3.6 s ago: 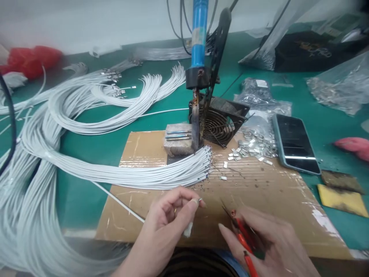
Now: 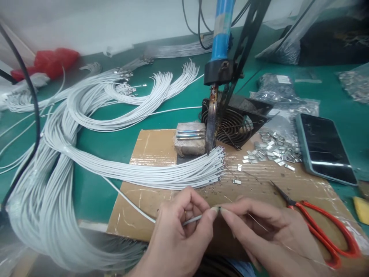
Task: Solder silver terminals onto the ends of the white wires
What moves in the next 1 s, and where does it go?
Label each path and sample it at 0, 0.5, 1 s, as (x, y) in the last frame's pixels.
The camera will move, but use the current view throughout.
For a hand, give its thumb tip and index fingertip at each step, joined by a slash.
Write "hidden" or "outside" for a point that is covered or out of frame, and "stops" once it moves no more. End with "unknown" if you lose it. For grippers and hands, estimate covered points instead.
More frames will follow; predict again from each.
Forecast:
single white wire: (148, 217) (143, 215) (138, 213)
small silver terminal: (219, 209) (233, 184) (238, 184)
thin solder wire: (259, 225) (269, 212) (276, 203)
left hand: (220, 207)/(208, 221) (211, 193)/(204, 201) (207, 184)/(201, 194)
right hand: (217, 214)/(215, 224) (235, 193)/(232, 186) (240, 194)/(243, 189)

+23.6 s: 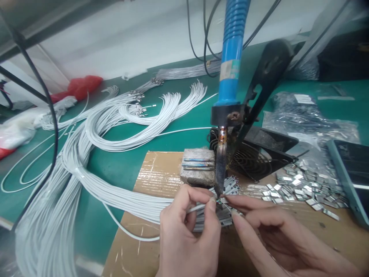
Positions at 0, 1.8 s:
small silver terminal: (223, 202) (236, 257)

